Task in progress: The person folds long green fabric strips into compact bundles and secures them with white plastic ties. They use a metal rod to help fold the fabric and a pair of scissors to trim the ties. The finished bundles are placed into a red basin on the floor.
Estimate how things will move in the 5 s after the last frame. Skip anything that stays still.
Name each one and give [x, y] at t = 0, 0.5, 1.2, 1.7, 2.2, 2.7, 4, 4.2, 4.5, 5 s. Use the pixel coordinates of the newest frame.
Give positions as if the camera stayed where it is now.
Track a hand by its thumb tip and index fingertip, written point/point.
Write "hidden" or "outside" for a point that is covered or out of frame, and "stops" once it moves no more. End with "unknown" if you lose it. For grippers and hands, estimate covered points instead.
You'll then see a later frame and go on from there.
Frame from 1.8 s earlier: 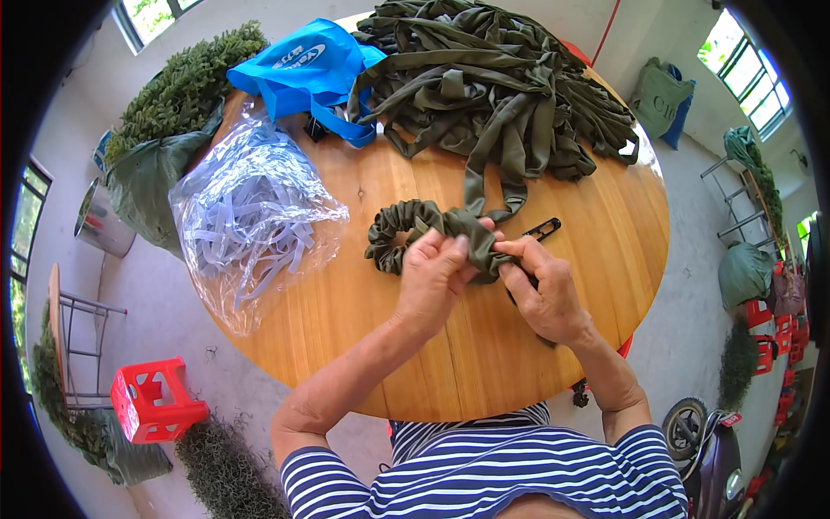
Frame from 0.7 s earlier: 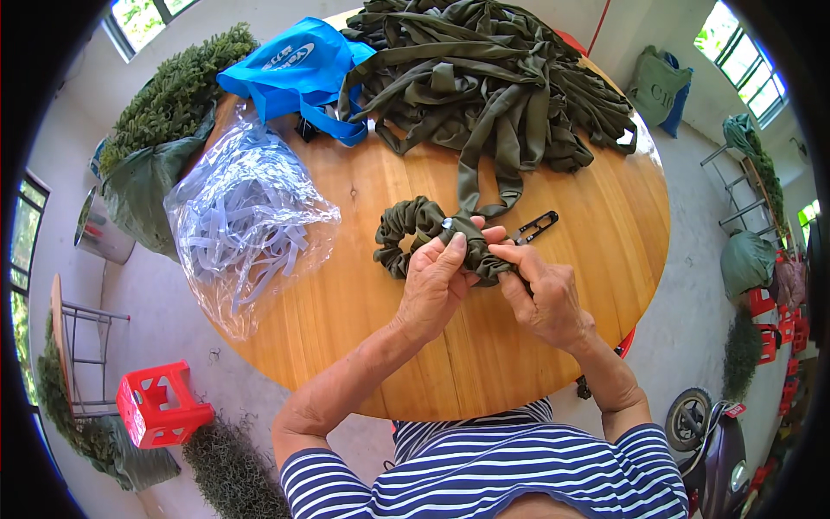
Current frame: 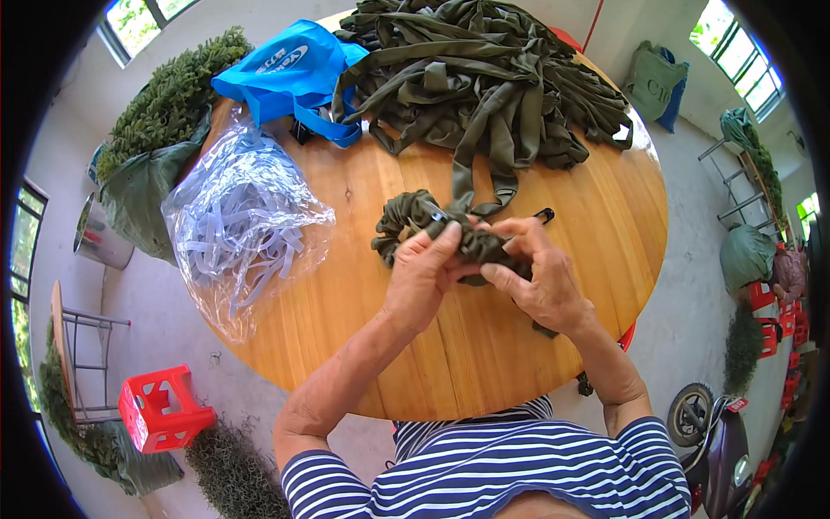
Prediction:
olive green fabric scrunchie: [495, 257] [492, 292] [466, 278] [471, 260] [462, 263] [457, 286] [403, 314] [393, 328] [406, 320] [400, 329]
olive green fabric scrunchie: [447, 228] [465, 234] [486, 232] [510, 184] [524, 199] [471, 253] stops
olive green fabric scrunchie: [403, 223] [403, 223] [508, 291] [529, 230] [475, 331] stops
thin metal rod: [433, 214] [435, 188] [510, 171] [520, 103] [542, 130] [539, 140] [457, 188] [459, 186] [457, 209] [499, 315]
left hand: [448, 223]/[468, 218] [453, 225]/[469, 229] [471, 248]/[477, 252] [452, 262]/[463, 264] [465, 262]/[457, 260] [469, 254]/[468, 252] [420, 282]/[428, 279] [410, 288]/[419, 289] [417, 267]/[429, 275] [400, 269]/[413, 283]
right hand: [497, 265]/[500, 245] [491, 256]/[500, 258] [539, 113]/[523, 130] [514, 89]/[496, 113] [547, 109]/[530, 132] [559, 108]/[540, 133] [448, 228]/[441, 225] [455, 216]/[452, 215] [445, 234]/[433, 231] [433, 280]/[436, 296]

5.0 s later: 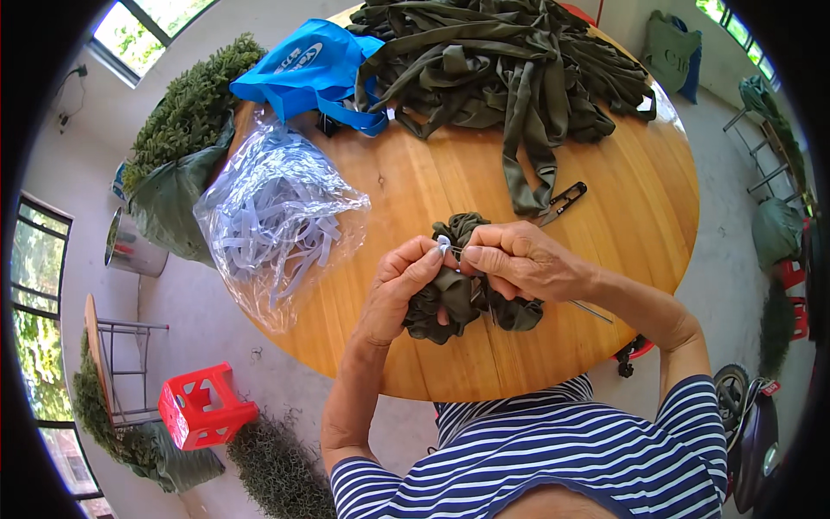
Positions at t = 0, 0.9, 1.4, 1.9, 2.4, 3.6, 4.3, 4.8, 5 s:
olive green fabric scrunchie: [441, 308] [443, 312] [464, 301] [462, 315] [451, 314] [427, 348] [433, 344] [449, 356] [449, 356]
olive green fabric scrunchie: [463, 234] [463, 234] [463, 234] [463, 234] [468, 246] [497, 248] stops
thin metal rod: [538, 288] [534, 280] [535, 290] [538, 224] [529, 193] stops
black thread snips: [562, 202] [562, 202] [562, 202] [562, 202] [562, 202] [562, 202] [588, 232] [531, 345] [529, 344]
left hand: [437, 248]/[451, 261] [447, 268]/[460, 279] [462, 282]/[463, 283] [459, 278]/[471, 290] [446, 275]/[458, 287] [432, 306]/[433, 319] [432, 297]/[435, 313] [437, 305]/[441, 320] [437, 305]/[443, 320]
right hand: [471, 257]/[475, 273] [483, 272]/[484, 287] [477, 274]/[485, 276] [490, 211]/[496, 209] [481, 277]/[472, 268] [569, 222]/[558, 192] [592, 239]/[598, 228] [540, 326]/[517, 356] [528, 318]/[508, 347]

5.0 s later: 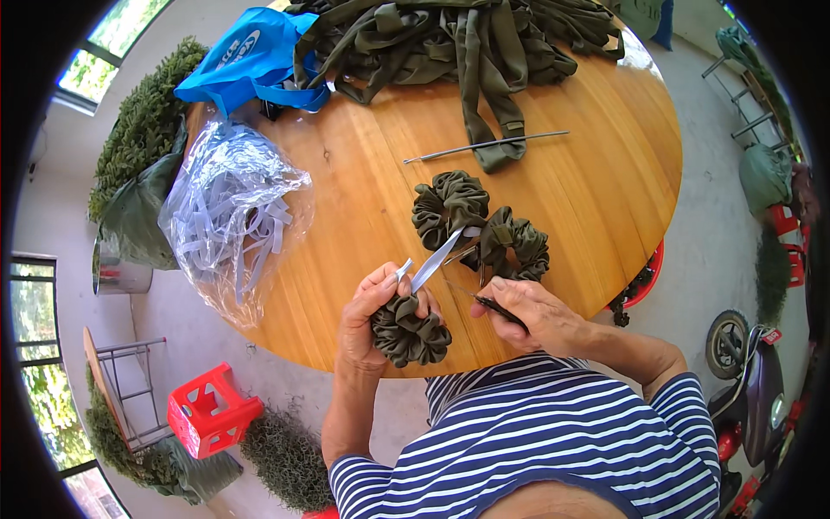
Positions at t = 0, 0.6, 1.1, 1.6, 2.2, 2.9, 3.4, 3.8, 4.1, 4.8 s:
olive green fabric scrunchie: [410, 332] [410, 337] [403, 342] [399, 342] [401, 352] [414, 331] [422, 322] [424, 321] [425, 322] [418, 339]
black thread snips: [497, 310] [466, 280] [446, 276] [441, 277] [443, 288] [450, 295] [455, 292] [455, 293] [458, 296] [495, 171]
left hand: [389, 278]/[399, 294] [398, 282]/[404, 299] [395, 286]/[403, 303] [390, 286]/[399, 303] [391, 299]/[399, 315] [418, 308]/[424, 306] [427, 300]/[427, 292] [425, 301]/[425, 291] [425, 302]/[425, 293] [391, 308]/[406, 306]
right hand: [494, 281]/[478, 314] [473, 252]/[465, 302] [454, 256]/[460, 305] [456, 265]/[475, 306] [450, 264]/[462, 315] [453, 270]/[463, 324] [456, 270]/[470, 323] [456, 271]/[472, 323] [465, 273]/[480, 327] [453, 306]/[443, 283]

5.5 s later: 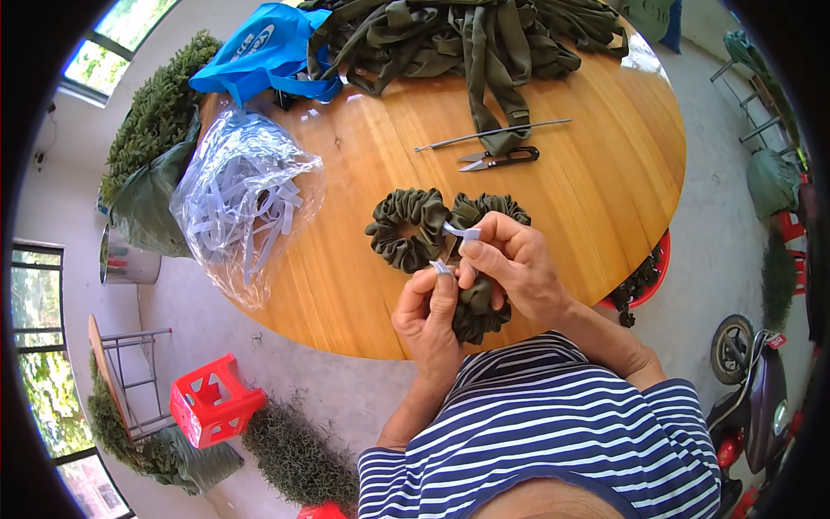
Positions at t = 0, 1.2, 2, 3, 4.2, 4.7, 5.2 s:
olive green fabric scrunchie: [477, 311] [497, 331] [497, 339] [510, 309] hidden hidden hidden
olive green fabric scrunchie: [409, 228] [409, 228] [409, 228] [409, 228] [409, 228] [405, 211] [431, 239]
olive green fabric scrunchie: [490, 215] [490, 215] [490, 215] [490, 215] [490, 215] [490, 215] [489, 236]
left hand: [440, 277]/[449, 274] [457, 293]/[458, 283] [476, 319]/[470, 305] [478, 254]/[477, 263] [539, 332]/[544, 331] [413, 259]/[409, 241] [437, 187]/[441, 187]
right hand: [467, 246]/[464, 246] [494, 310]/[491, 299] [497, 320]/[508, 310] [532, 295]/[547, 291] [692, 159]/[689, 155] [456, 195]/[463, 183] [451, 199]/[449, 162]

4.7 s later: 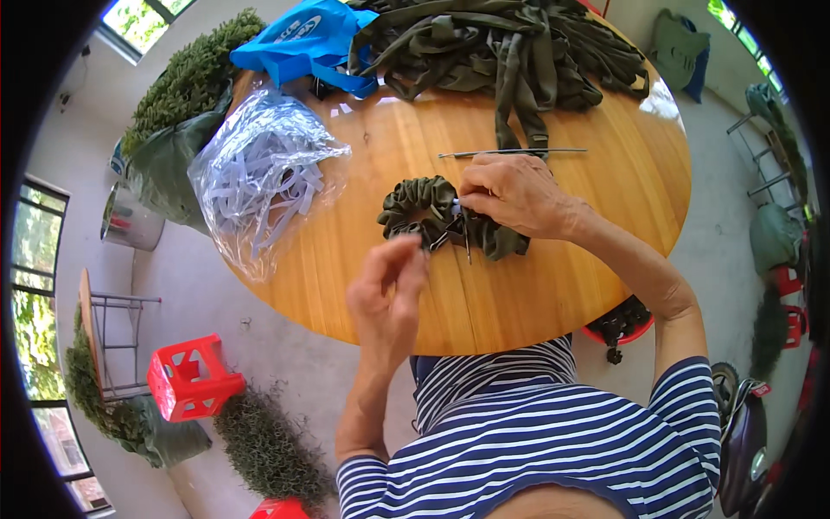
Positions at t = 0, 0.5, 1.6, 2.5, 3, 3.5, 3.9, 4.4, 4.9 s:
olive green fabric scrunchie: [419, 211] [442, 243] hidden hidden hidden hidden [414, 293] [411, 307] [418, 319]
olive green fabric scrunchie: [495, 231] [494, 246] hidden hidden hidden hidden [581, 254] [588, 239] [577, 251]
left hand: [423, 254]/[421, 237] [453, 191]/[456, 193] [416, 253]/[419, 256] [448, 194]/[446, 195] [451, 208]/[442, 211] [447, 219]/[441, 222] [463, 257]/[461, 257] [451, 273]/[451, 274] [451, 290]/[454, 290]
right hand: [469, 201]/[477, 193] [465, 204]/[467, 170] [442, 244]/[446, 232] [444, 189]/[452, 181] [433, 191]/[452, 190] [440, 222]/[460, 216] [525, 241]/[516, 243] [539, 232]/[537, 240] [534, 247]/[533, 249]

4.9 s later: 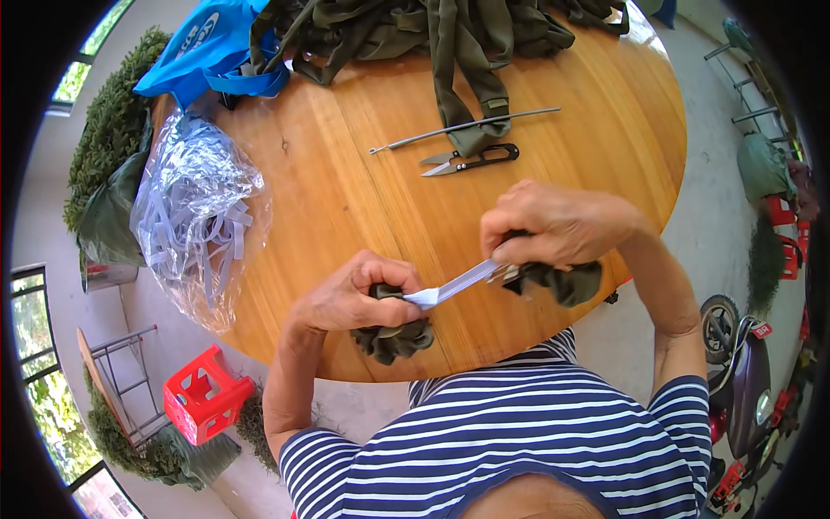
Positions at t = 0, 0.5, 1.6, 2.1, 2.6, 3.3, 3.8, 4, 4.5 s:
olive green fabric scrunchie: [392, 327] [413, 325] [439, 342] [443, 349] [444, 357] [444, 346] [452, 335] [452, 344] [457, 339]
olive green fabric scrunchie: [558, 275] [488, 242] stops
black thread snips: [471, 160] [468, 162] [517, 271] [493, 291] [487, 294] [477, 120] [462, 125] stops
left hand: [414, 317]/[418, 314] [431, 284]/[435, 285] [444, 295]/[451, 261] [453, 306]/[459, 261] [460, 316]/[465, 265] [445, 318]/[407, 248] [457, 316]/[420, 247] [459, 324]/[463, 304] [442, 314]/[453, 298]
right hand: [506, 255]/[505, 253] [504, 159]/[506, 147] [535, 276]/[528, 303] [511, 291]/[519, 311] [498, 295]/[512, 319] [487, 115]/[502, 106] [469, 305]/[460, 296] [475, 269]/[470, 265] [458, 303]/[445, 294]

